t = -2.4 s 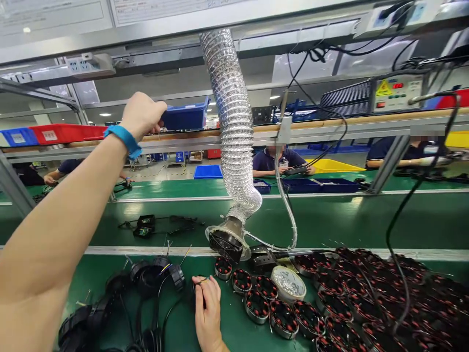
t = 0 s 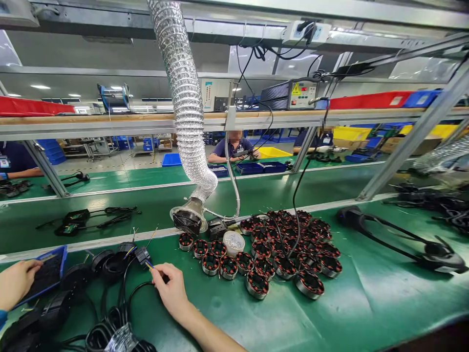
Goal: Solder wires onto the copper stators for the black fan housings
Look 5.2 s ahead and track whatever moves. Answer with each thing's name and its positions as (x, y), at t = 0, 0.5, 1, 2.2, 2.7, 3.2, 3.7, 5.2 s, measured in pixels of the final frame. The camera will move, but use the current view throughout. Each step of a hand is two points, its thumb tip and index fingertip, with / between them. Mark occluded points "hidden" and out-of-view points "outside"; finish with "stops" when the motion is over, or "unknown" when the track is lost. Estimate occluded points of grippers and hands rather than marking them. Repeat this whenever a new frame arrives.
left hand: (46, 257)/(43, 266) (135, 265)/(141, 265) (140, 263)/(145, 265) (141, 270)/(143, 269) (144, 267)/(145, 268) (142, 267)/(145, 269) (147, 270)/(151, 270) (142, 268)/(148, 263)

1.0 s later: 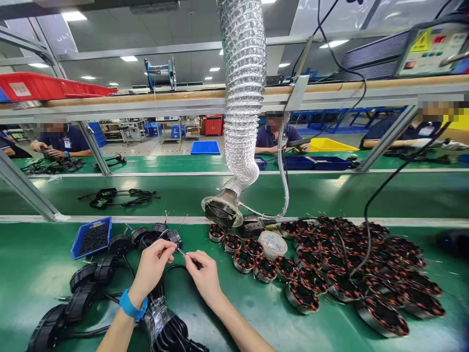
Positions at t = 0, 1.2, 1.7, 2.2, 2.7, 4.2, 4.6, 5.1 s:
left hand: (175, 247)/(178, 249) (175, 253)/(175, 252) (179, 251)/(178, 251) (177, 251)/(177, 252) (181, 255)/(184, 254) (176, 252)/(182, 248) (170, 244)/(174, 237) (172, 246)/(178, 239)

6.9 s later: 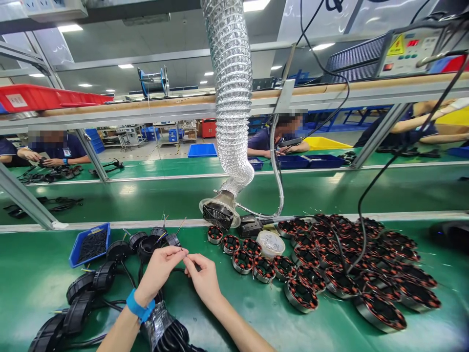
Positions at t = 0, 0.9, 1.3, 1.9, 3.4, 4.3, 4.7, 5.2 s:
black round fan housing with cable: (196, 267) (187, 263) (194, 262) (198, 245) stops
black round fan housing with cable: (172, 241) (172, 241) (172, 242) (171, 243) (175, 272) (175, 268) stops
left hand: (187, 254)/(189, 254) (189, 250)/(189, 249) (182, 248)/(184, 243) (100, 242)/(99, 245) unknown
right hand: (184, 257)/(181, 267) (186, 257)/(181, 268) (196, 249)/(191, 255) (175, 232)/(177, 227) (171, 254)/(168, 259) (171, 254)/(170, 262) stops

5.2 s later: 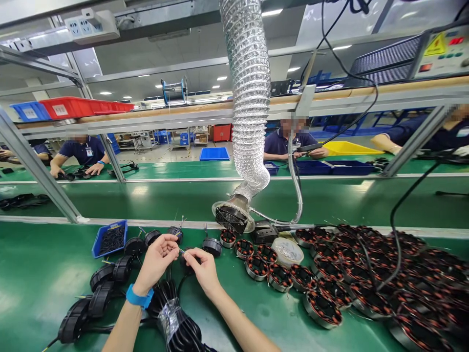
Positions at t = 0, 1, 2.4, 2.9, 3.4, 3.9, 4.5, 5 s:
black round fan housing with cable: (190, 265) (190, 266) (190, 265) (191, 265) (190, 264) (187, 262) (191, 260) (201, 252)
left hand: (179, 247)/(177, 240) (184, 253)/(183, 247) (177, 251)/(181, 242) (178, 246)/(176, 237) (179, 248)/(181, 241) (178, 247)/(180, 243) (172, 241)/(171, 234) (160, 238)/(158, 243)
right hand: (185, 253)/(184, 262) (185, 252)/(182, 258) (184, 254)/(182, 261) (183, 255)/(181, 263) (182, 255)/(180, 264) (185, 253)/(180, 250) (198, 243)/(195, 246) (209, 234)/(208, 237)

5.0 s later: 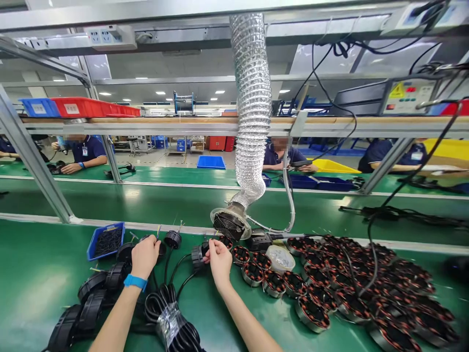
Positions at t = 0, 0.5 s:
right hand: (209, 238)/(207, 242) (173, 236)/(174, 225)

